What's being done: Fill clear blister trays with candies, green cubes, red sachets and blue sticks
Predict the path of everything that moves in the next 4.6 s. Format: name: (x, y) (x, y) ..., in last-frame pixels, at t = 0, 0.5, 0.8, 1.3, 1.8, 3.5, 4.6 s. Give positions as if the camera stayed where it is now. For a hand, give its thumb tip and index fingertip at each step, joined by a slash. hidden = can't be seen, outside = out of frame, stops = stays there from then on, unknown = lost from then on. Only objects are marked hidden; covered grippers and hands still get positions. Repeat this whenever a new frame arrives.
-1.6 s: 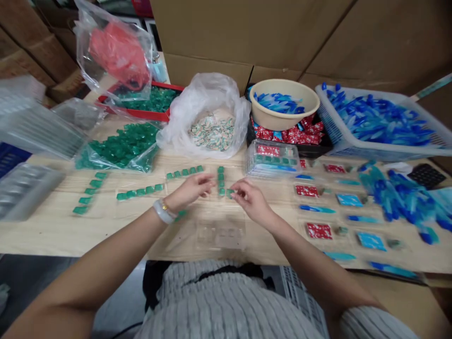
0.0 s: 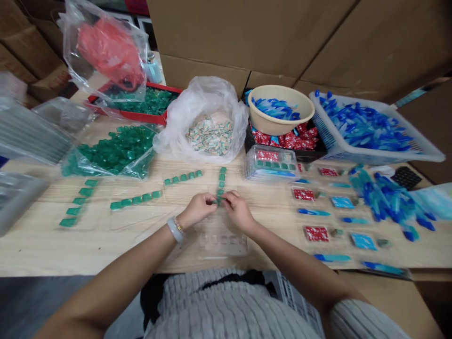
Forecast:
green cube: (213, 202) (213, 202) (230, 215) (236, 234) (225, 223) (267, 222) (247, 233)
left hand: (216, 206)/(218, 209) (218, 198)/(216, 204) (233, 212)/(233, 219) (236, 231)/(236, 240) (220, 219)/(221, 231) (205, 154)/(208, 157) (202, 252)/(209, 242)
right hand: (223, 201)/(218, 200) (223, 204)/(219, 197) (234, 223)/(230, 218) (247, 243)/(245, 222) (228, 222)/(224, 216) (277, 221)/(272, 220) (249, 241)/(244, 233)

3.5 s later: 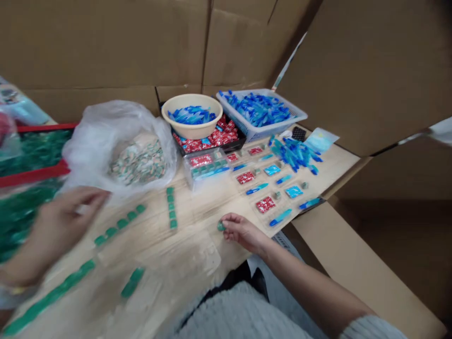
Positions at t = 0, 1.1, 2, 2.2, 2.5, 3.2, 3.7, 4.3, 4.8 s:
green cube: (220, 227) (213, 245) stops
left hand: (115, 202)/(124, 200) (166, 305)/(172, 285) (45, 223)/(42, 222) (29, 220)/(26, 218) (4, 216)/(13, 212) (11, 216)/(20, 213) (9, 220)/(17, 217) (10, 221)/(19, 218) (24, 219)/(33, 218)
right hand: (224, 223)/(223, 222) (215, 253)/(209, 247) (167, 234)/(163, 227) (190, 211)/(189, 203) (195, 210)/(192, 192) (193, 208)/(190, 189) (192, 208)/(190, 188) (193, 207)/(193, 187) (190, 195)/(197, 185)

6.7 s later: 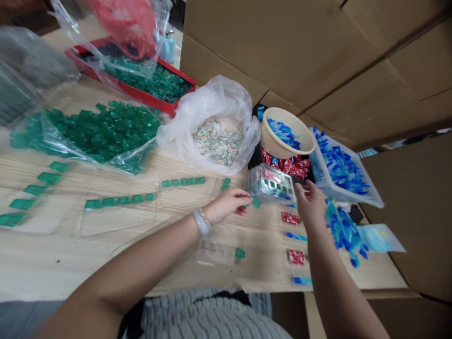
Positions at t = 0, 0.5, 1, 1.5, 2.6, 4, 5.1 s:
green cube: (256, 202) (234, 220) (229, 248) (233, 256) (218, 248) (232, 249) (232, 249)
green cube: hidden hidden hidden hidden hidden (143, 133) (161, 163)
left hand: (253, 200)/(254, 200) (250, 238)/(243, 236) (247, 267)/(243, 268) (258, 275)/(246, 278) (236, 277)/(240, 255) (139, 131)/(137, 133) (161, 160)/(159, 163)
right hand: (294, 185)/(297, 181) (248, 243)/(240, 229) (248, 271)/(240, 265) (250, 278)/(244, 270) (238, 268)/(230, 259) (145, 142)/(140, 130) (161, 171)/(161, 161)

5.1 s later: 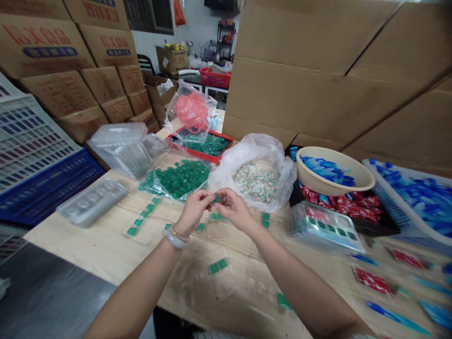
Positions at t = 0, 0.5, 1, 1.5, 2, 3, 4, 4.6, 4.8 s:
green cube: (217, 199) (224, 199) (238, 190) (248, 198) (258, 207) (274, 296) hidden (272, 292) (272, 292)
green cube: hidden hidden hidden hidden hidden (253, 272) (251, 286) (262, 291) (264, 291)
left hand: (217, 196)/(215, 199) (223, 197)/(223, 206) (231, 186)/(234, 188) (250, 189)/(251, 196) (204, 162)/(203, 155) (251, 266)/(256, 263) (248, 273)/(254, 278) (267, 296)/(268, 284) (266, 290)/(271, 286)
right hand: (217, 204)/(217, 197) (226, 197)/(224, 195) (244, 187)/(242, 184) (241, 191)/(238, 187) (259, 200)/(257, 197) (277, 299)/(275, 284) (266, 293)/(266, 292) stops

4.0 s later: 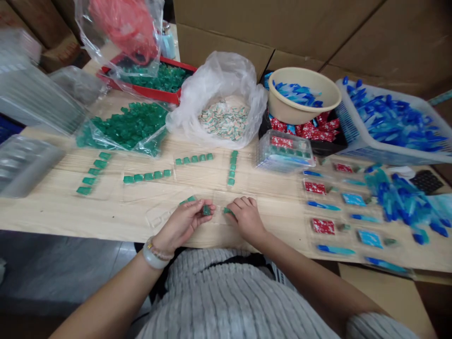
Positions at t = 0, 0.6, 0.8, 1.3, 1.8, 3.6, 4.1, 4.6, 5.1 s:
green cube: (206, 210) (214, 210) (216, 210) (224, 206) hidden hidden hidden (215, 209) (215, 209)
green cube: hidden hidden hidden hidden hidden hidden (162, 128) (182, 155) hidden
left hand: (206, 201)/(211, 204) (219, 214)/(223, 205) (219, 210)/(225, 206) (207, 200)/(207, 184) (166, 203)/(170, 195) (115, 109)/(120, 114) (117, 106)/(119, 105) (127, 96)/(128, 101) (136, 188)/(141, 182)
right hand: (227, 214)/(228, 214) (219, 212)/(217, 215) (221, 212)/(219, 212) (224, 208)/(222, 208) (214, 209)/(211, 209) (144, 116)/(139, 113) (159, 126)/(161, 126) (181, 156)/(179, 155) (192, 195)/(176, 194)

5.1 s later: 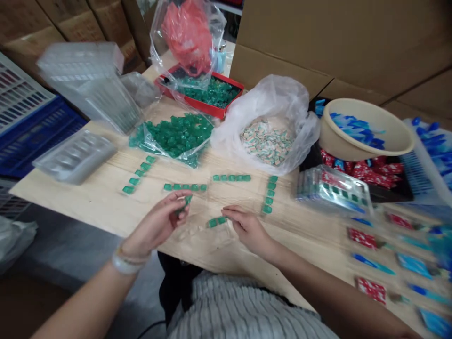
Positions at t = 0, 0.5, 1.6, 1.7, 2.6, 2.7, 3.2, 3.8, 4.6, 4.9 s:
green cube: (187, 201) (181, 242) (198, 240) (199, 240) (205, 249) (199, 240) (195, 235) hidden hidden hidden
green cube: hidden hidden hidden hidden hidden hidden (176, 249) (192, 242) (183, 237) (185, 238)
left hand: (186, 203)/(189, 196) (179, 244)/(183, 238) (194, 240)/(201, 232) (196, 241)/(203, 234) (187, 250)/(189, 256) (176, 245)/(178, 251) (179, 251)/(182, 236) (192, 246)/(199, 236) (175, 252)/(180, 234) (178, 253)/(184, 236)
right hand: (233, 219)/(218, 214) (200, 233)/(204, 227) (201, 239)/(199, 243) (205, 239)/(202, 243) (207, 252)/(209, 254) (201, 245)/(202, 244) (195, 240)/(193, 229) (200, 246)/(202, 256) (189, 238)/(191, 237) (187, 242)/(188, 234)

